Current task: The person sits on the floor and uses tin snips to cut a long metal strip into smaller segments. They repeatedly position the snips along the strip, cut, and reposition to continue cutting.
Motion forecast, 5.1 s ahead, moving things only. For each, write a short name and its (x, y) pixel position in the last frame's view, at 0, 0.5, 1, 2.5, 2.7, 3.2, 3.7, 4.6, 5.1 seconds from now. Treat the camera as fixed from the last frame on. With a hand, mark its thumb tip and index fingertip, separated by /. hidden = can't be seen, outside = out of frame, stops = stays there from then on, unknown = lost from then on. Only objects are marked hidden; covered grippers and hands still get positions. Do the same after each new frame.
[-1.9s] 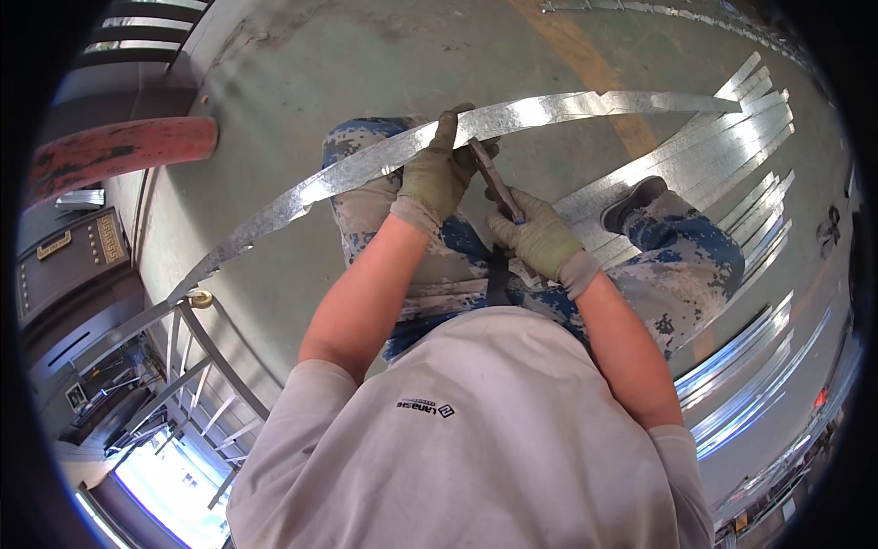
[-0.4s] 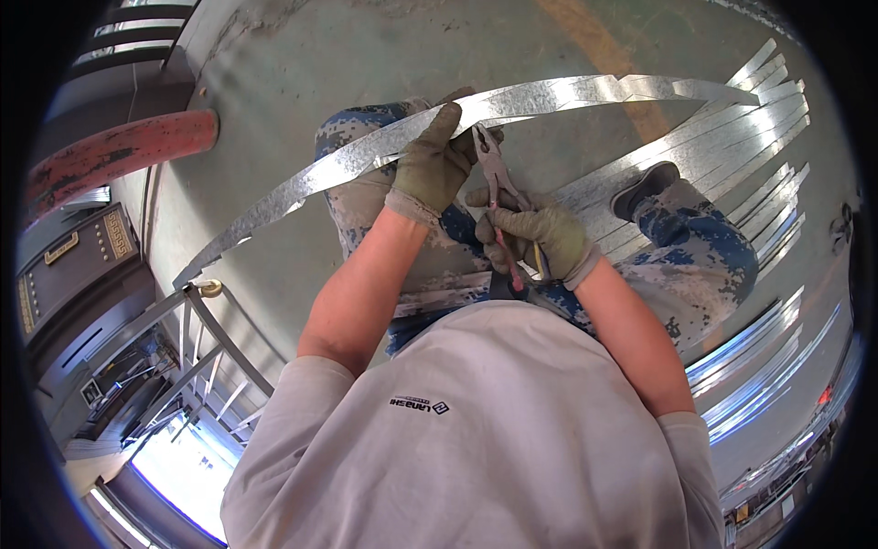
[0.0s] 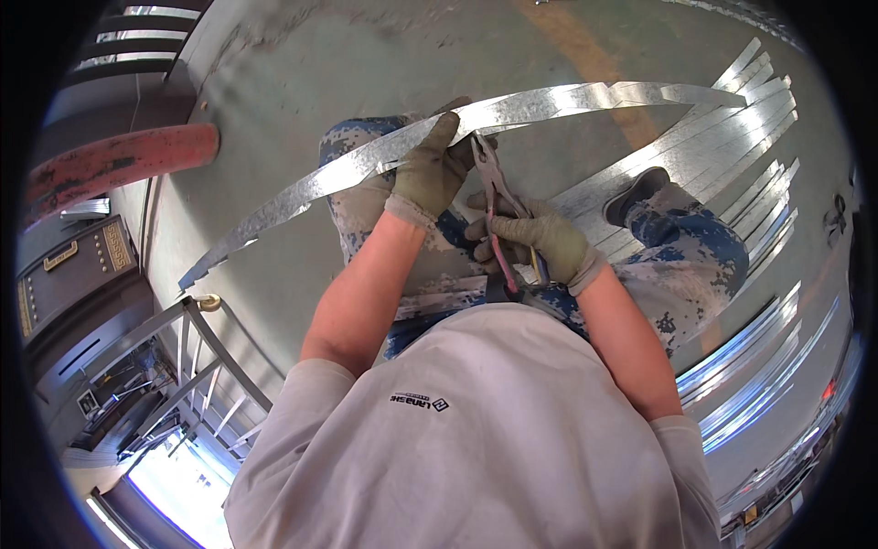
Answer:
long shiny metal strip: (416, 136) (418, 135) (421, 134) (425, 134) (426, 132) (440, 121) (424, 124) (408, 139) (414, 147)
red-handled snips (pliers): (499, 200) (510, 194) (513, 194) (507, 184) (505, 171) (512, 164) (519, 171) (568, 121) (542, 146)
left hand: (447, 117)/(466, 105) (445, 116)/(464, 104) (456, 120)/(465, 105) (467, 120)/(471, 111) (471, 123)/(473, 114) (474, 117)/(483, 117) (467, 114)/(470, 108) (437, 155)/(441, 126) (483, 137)/(484, 115)
right hand: (495, 217)/(477, 202) (496, 215)/(491, 199) (494, 218)/(492, 189) (505, 216)/(511, 173) (508, 222)/(523, 171) (509, 211)/(528, 176) (526, 211)/(539, 180) (561, 115)/(547, 96) (530, 162)/(516, 136)

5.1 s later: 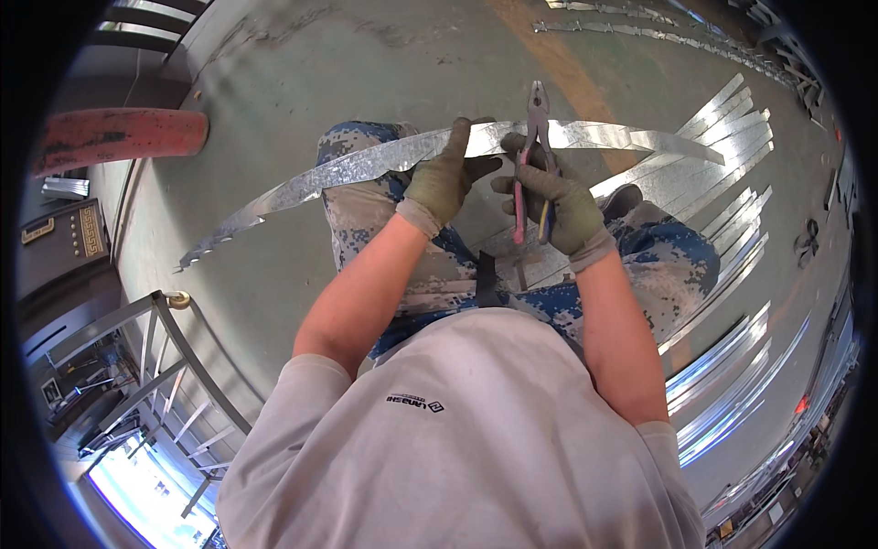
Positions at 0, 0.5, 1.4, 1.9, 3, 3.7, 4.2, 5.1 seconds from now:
long shiny metal strip: (412, 150) (418, 139) (419, 139) (421, 140) (419, 143) (422, 139) stops
red-handled snips (pliers): (535, 154) (505, 201) (499, 196) (498, 198) (499, 198) (501, 199) (504, 201) (508, 201)
left hand: (479, 145)/(479, 126) (452, 116)/(483, 124) stops
right hand: (524, 167)/(511, 145) (494, 234)/(493, 222) (486, 228)/(488, 210) (485, 228)/(486, 221) (488, 232)/(484, 220) (491, 229)/(480, 218) (498, 230)/(473, 221) (495, 224)/(493, 216)

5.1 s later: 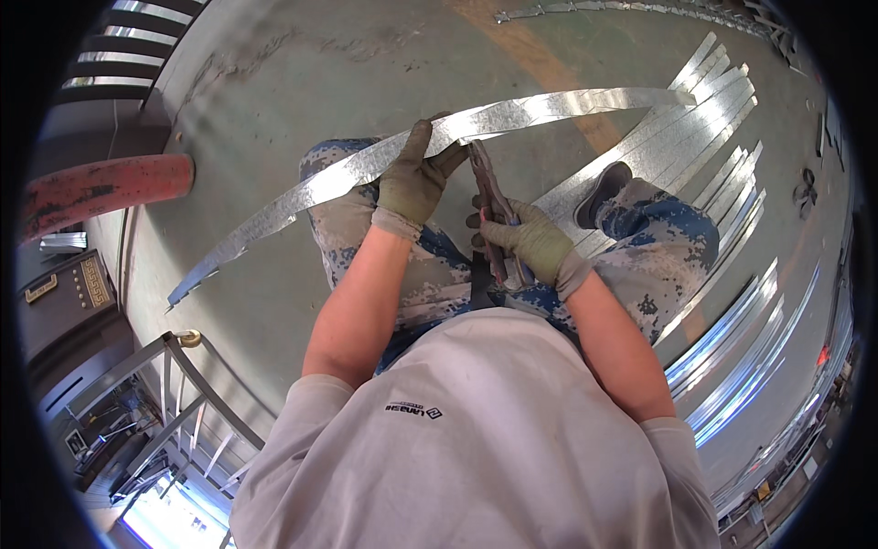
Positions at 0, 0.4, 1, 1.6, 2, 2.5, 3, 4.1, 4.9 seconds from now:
red-handled snips (pliers): (491, 200) (488, 197) (489, 198) (489, 197) (490, 198) (490, 193) (489, 172) (515, 199) (494, 194)
right hand: (481, 226)/(479, 218) (474, 223)/(472, 210) (475, 225)/(469, 207) (475, 229)/(473, 208) (475, 224)/(472, 204) (477, 227)/(476, 204) (494, 216)/(505, 192) (510, 232)/(511, 202) (496, 227)/(506, 184)

